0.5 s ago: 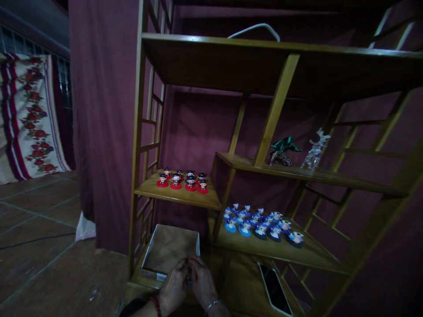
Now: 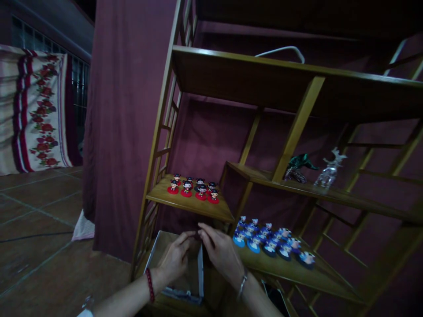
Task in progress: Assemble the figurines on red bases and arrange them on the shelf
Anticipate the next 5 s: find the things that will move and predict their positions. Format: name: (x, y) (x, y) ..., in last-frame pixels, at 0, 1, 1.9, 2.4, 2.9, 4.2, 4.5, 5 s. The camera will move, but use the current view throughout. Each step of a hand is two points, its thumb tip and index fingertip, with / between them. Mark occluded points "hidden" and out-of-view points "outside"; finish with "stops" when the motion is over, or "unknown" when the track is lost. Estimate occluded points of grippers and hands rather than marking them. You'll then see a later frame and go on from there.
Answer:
left hand: (183, 251)/(200, 241) (178, 213)/(190, 210) (178, 181)/(179, 177) (178, 182)/(179, 179) (177, 180)/(178, 177) (180, 180)/(183, 175) (183, 180)/(185, 177) (184, 175)/(186, 173)
right hand: (204, 234)/(197, 225) (195, 179)/(192, 173) (192, 182)/(186, 176) (191, 182)/(186, 180) (188, 182)/(185, 178) (200, 186)/(196, 182) (201, 186)/(197, 181) (203, 185)/(198, 176)

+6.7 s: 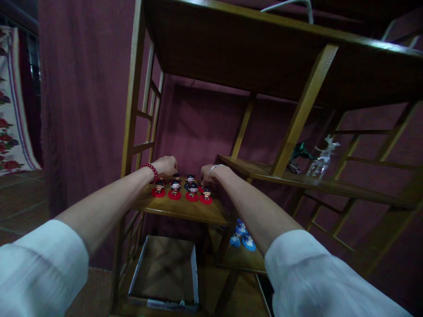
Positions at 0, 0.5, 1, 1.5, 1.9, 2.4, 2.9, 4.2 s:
left hand: (176, 173)/(177, 173) (177, 171)/(179, 171) (189, 210)/(195, 212) (183, 225)/(189, 227) (182, 226)/(188, 228) (181, 225)/(187, 229) (155, 199)/(160, 187) (159, 189)/(157, 175)
right hand: (205, 187)/(205, 184) (206, 181)/(203, 175) (211, 196)/(205, 186) (209, 199)/(203, 191) (211, 199)/(204, 192) (208, 197)/(202, 189) (187, 186)/(183, 178) (173, 190)/(171, 184)

